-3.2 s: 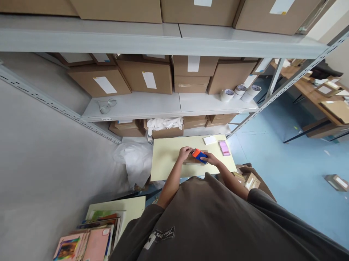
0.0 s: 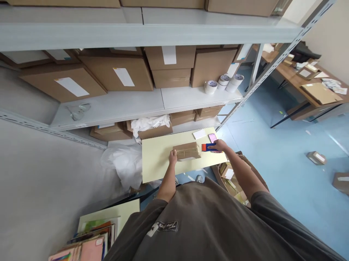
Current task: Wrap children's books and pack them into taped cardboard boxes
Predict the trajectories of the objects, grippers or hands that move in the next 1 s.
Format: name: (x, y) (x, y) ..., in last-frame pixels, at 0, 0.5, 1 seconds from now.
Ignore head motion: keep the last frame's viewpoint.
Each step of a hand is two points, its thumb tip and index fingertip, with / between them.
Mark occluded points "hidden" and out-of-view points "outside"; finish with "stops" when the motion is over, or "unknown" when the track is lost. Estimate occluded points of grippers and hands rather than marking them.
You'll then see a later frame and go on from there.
blue and orange tape dispenser: (209, 147) (173, 148) (183, 147)
small brown cardboard box: (187, 152) (172, 154) hidden
left hand: (175, 150)/(176, 152) (162, 147)/(165, 148) unknown
right hand: (208, 148)/(214, 148) (171, 150)/(179, 147) (181, 150)/(187, 144)

